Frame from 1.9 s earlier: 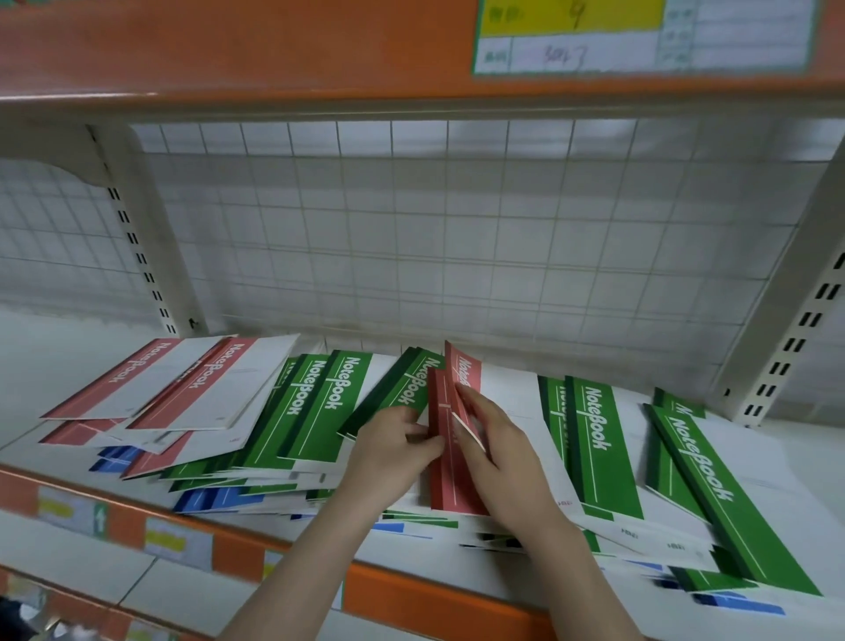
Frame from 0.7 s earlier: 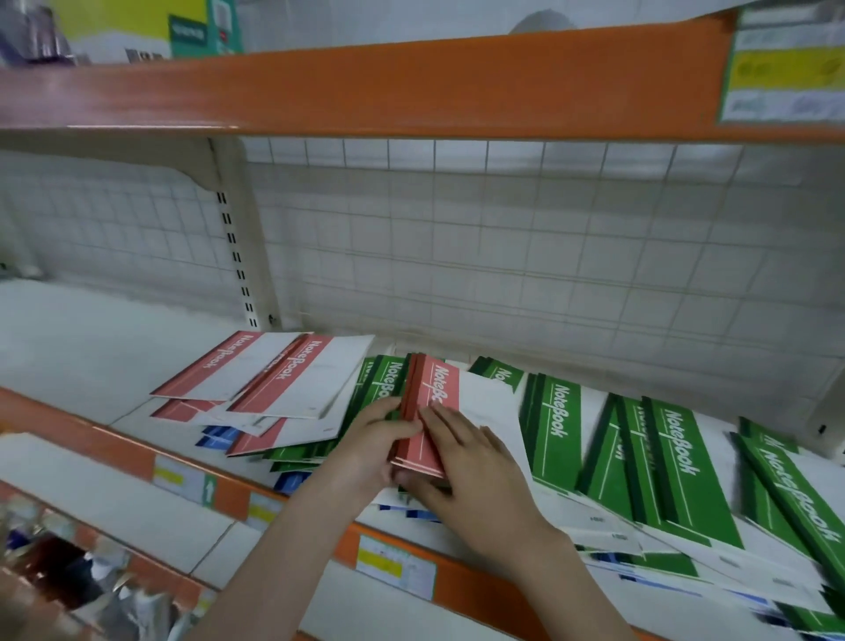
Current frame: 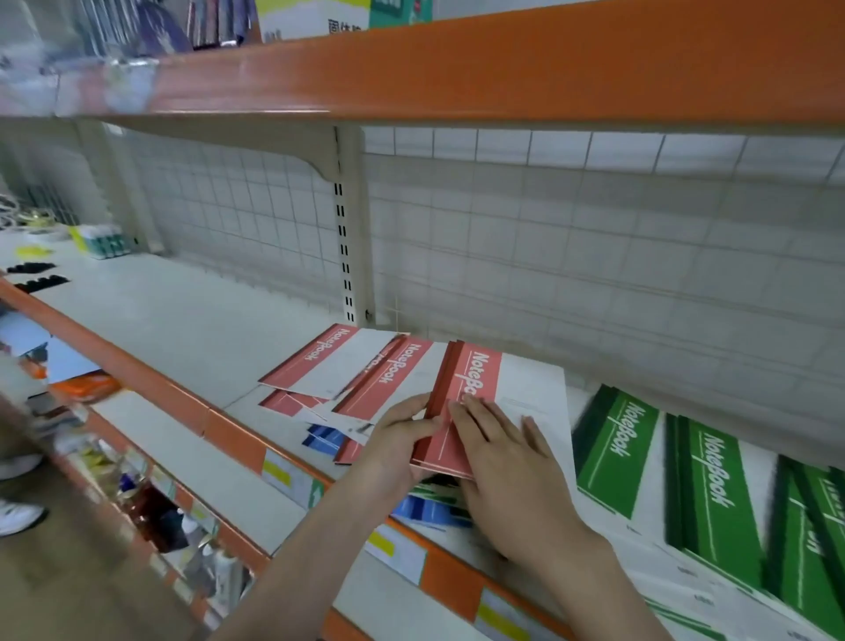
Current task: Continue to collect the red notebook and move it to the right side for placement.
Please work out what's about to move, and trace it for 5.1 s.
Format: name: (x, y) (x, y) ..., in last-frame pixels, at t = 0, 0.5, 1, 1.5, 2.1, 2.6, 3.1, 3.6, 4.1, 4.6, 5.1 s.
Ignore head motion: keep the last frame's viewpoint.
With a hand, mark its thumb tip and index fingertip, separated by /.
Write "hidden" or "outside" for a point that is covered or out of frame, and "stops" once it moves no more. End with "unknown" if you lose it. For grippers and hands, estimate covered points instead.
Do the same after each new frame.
bunch of red and white notebooks: (499, 412) (462, 378) (465, 381) (445, 378) (432, 374) (442, 346) (436, 330) (443, 335) (449, 341) (550, 475) outside
left hand: (446, 421)/(459, 400) (422, 377)/(435, 364) (398, 375)/(377, 364) (399, 356)/(387, 349) (413, 351)/(420, 341) (406, 325)/(408, 301) (422, 330)/(426, 322) (432, 366)/(431, 341) (432, 366)/(435, 344) (520, 427)/(525, 429) outside
right hand: (461, 453)/(452, 387) (431, 402)/(429, 352) (427, 403)/(436, 349) (404, 389)/(414, 343) (396, 373)/(426, 344) (463, 330)/(468, 326) (450, 326)/(453, 328) (446, 353)/(449, 349) (455, 358)/(458, 361) (577, 483)/(593, 506) outside

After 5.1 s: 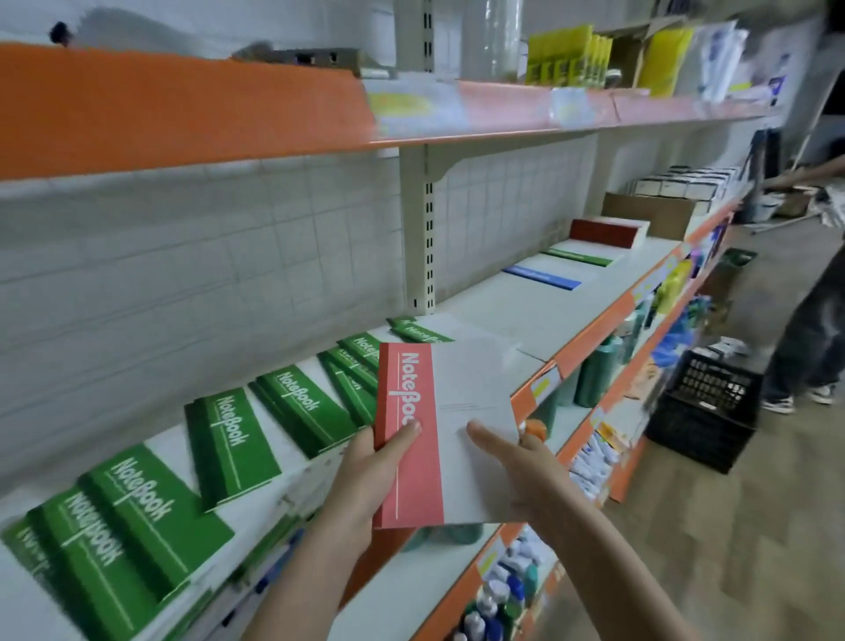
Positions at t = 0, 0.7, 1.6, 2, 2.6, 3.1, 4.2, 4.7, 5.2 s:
bunch of red and white notebooks: (446, 430) (705, 382) (723, 282) (708, 251) (673, 209) (642, 204) (627, 214) (622, 217) (621, 217)
left hand: (415, 413)/(413, 419) (673, 372)/(666, 375) (703, 278)/(703, 281) (687, 249)/(689, 252) (647, 215)/(639, 223) (612, 214)/(616, 219) (601, 221)/(601, 230) stops
right hand: (467, 419)/(475, 427) (713, 391)/(706, 395) (725, 291)/(717, 302) (709, 256)/(701, 267) (666, 212)/(665, 216) (632, 206)/(630, 213) (614, 217)/(615, 217) (610, 215)/(607, 223) (608, 218)/(608, 227)

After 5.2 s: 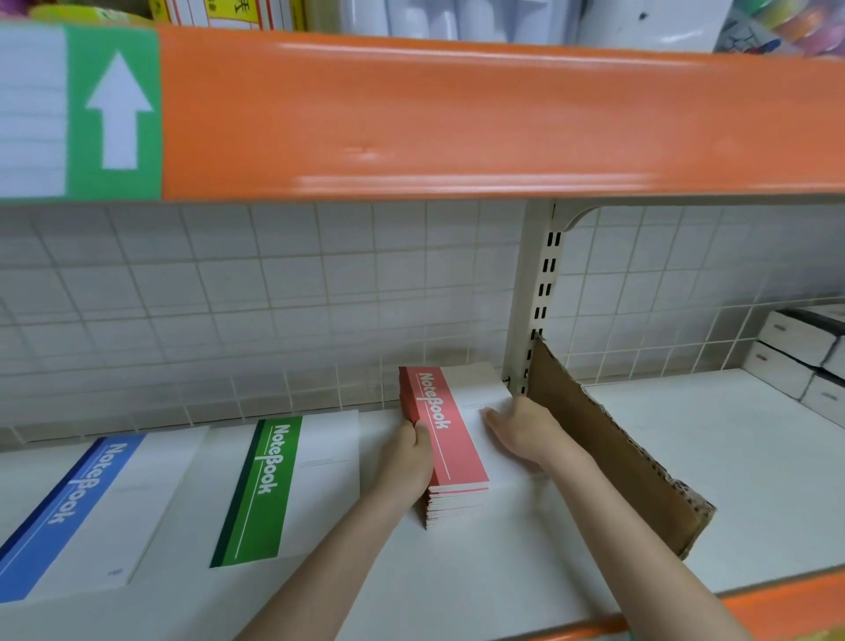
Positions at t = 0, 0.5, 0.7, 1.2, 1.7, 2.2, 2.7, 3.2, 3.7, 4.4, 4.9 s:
bunch of red and white notebooks: (469, 423) (469, 427) (472, 427) (475, 427) (461, 425) (450, 432) hidden hidden hidden hidden hidden
left hand: (418, 416)/(431, 435) (478, 511)/(444, 417) (470, 505)/(443, 424) (472, 505)/(443, 423) (427, 446)/(417, 422) (216, 499)/(207, 453) outside outside unknown
right hand: (484, 404)/(501, 419) (470, 484)/(510, 406) (491, 507)/(515, 417) (492, 506)/(514, 427) (447, 431)/(483, 409) (250, 485)/(285, 425) outside outside unknown

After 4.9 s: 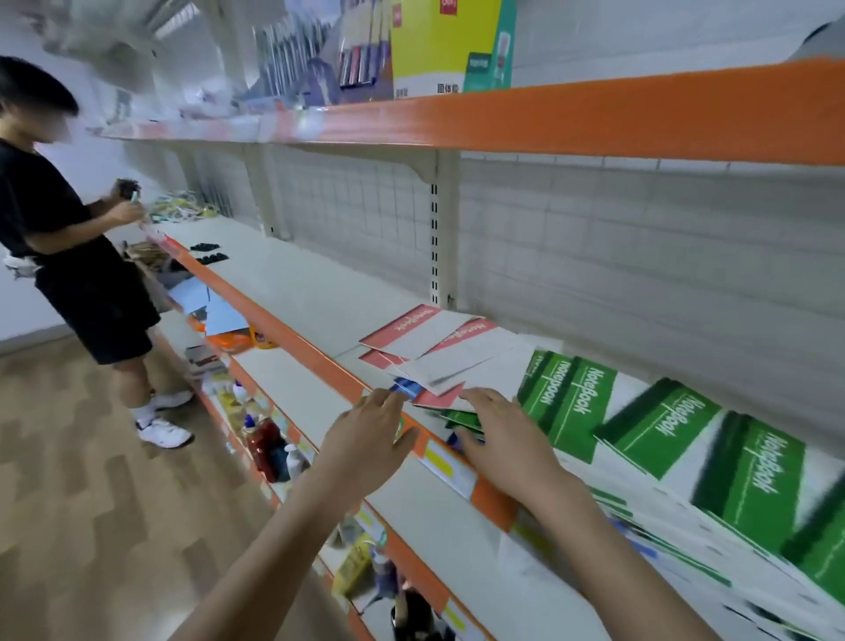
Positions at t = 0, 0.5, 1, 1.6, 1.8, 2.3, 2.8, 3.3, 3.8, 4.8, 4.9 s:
bunch of red and white notebooks: (420, 330) (420, 330) (420, 330) (417, 333) (417, 335) (427, 330) (441, 315) (460, 334) (441, 323) (456, 337) (456, 337)
left hand: (419, 418)/(410, 383) (383, 382)/(383, 357) (386, 320)/(388, 307) (419, 334)/(407, 312) (421, 338)/(408, 309) (427, 313)/(432, 304) (427, 292)/(443, 294) (435, 346)/(443, 328) (430, 317)/(440, 309) (423, 334)/(427, 306) (426, 329)/(432, 304)
right hand: (457, 422)/(457, 388) (414, 377)/(422, 353) (403, 334)/(415, 318) (426, 339)/(443, 324) (424, 337)/(439, 323) (389, 321)/(435, 313) (429, 335)/(429, 289) (442, 350)/(452, 305) (381, 318)/(440, 309) (419, 341)/(439, 309) (419, 349)/(441, 318)

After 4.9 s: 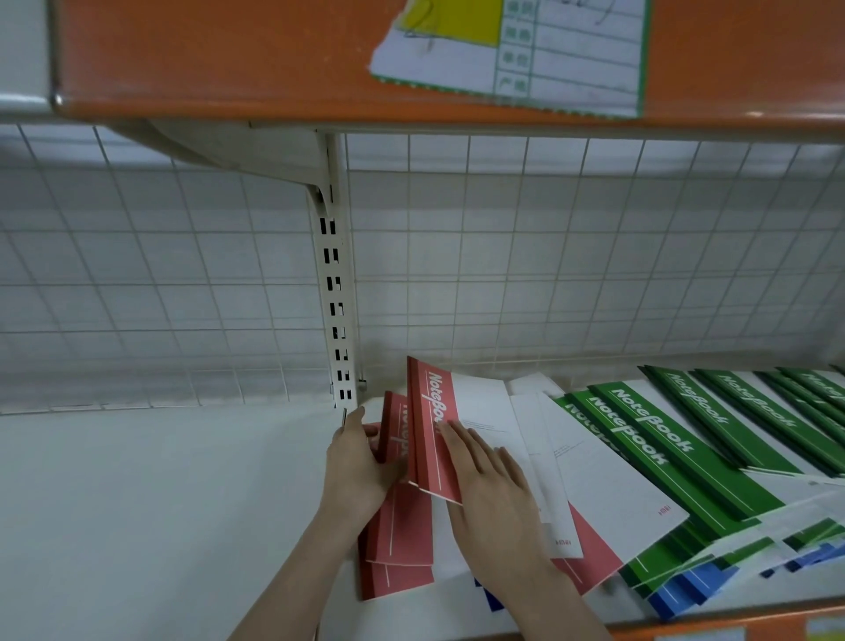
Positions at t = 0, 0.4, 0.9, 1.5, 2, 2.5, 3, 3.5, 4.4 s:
bunch of red and white notebooks: (469, 439) (450, 450) (441, 416) (412, 419) (423, 423) (650, 463) outside outside outside
left hand: (400, 451)/(370, 406) (380, 407)/(391, 416) (402, 412)/(387, 371) (392, 396)/(391, 394) (405, 413)/(399, 405) (582, 404)/(600, 421) outside outside outside
right hand: (436, 491)/(442, 424) (405, 497)/(418, 430) (490, 427)/(506, 394) (445, 411)/(433, 390) (466, 444)/(456, 410) (708, 465)/(714, 485) outside outside outside

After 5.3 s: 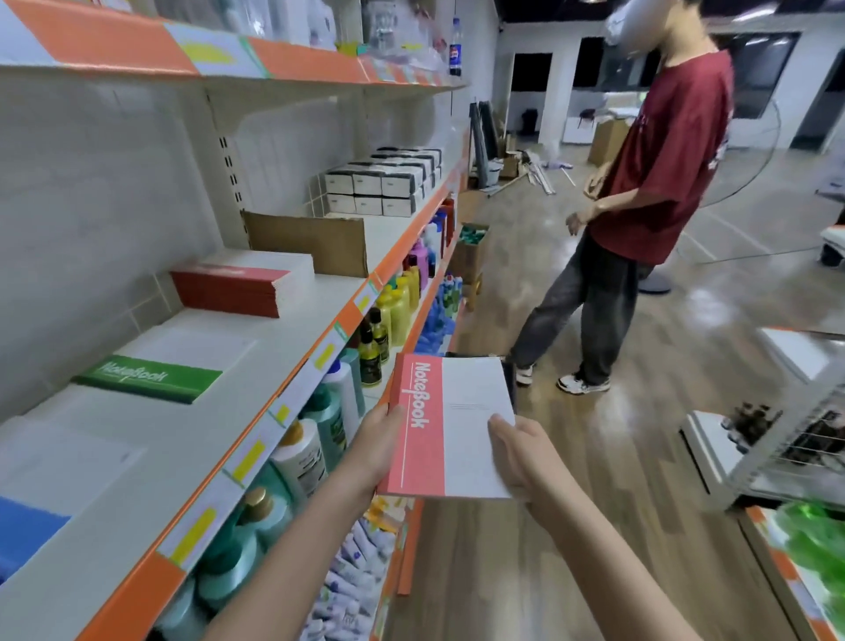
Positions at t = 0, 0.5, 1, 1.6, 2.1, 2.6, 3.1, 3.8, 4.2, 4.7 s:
bunch of red and white notebooks: (450, 423) (399, 324) (295, 287) (238, 281) (224, 291) (229, 298) (229, 301) (229, 296) stops
left hand: (409, 400)/(425, 412) (370, 289)/(381, 297) (261, 258)/(264, 268) (224, 253)/(240, 271) (209, 260)/(226, 275) (211, 269)/(227, 279) (211, 272)/(227, 285) (206, 270)/(222, 282) (181, 302)/(160, 315) (111, 467)/(24, 490)
right hand: (491, 422)/(472, 431) (428, 298)/(422, 313) (324, 249)/(326, 257) (275, 232)/(294, 236) (257, 240)/(265, 248) (260, 244)/(263, 249) (259, 247)/(265, 258) (257, 241)/(260, 246) (218, 269)/(205, 266) (133, 416)/(80, 406)

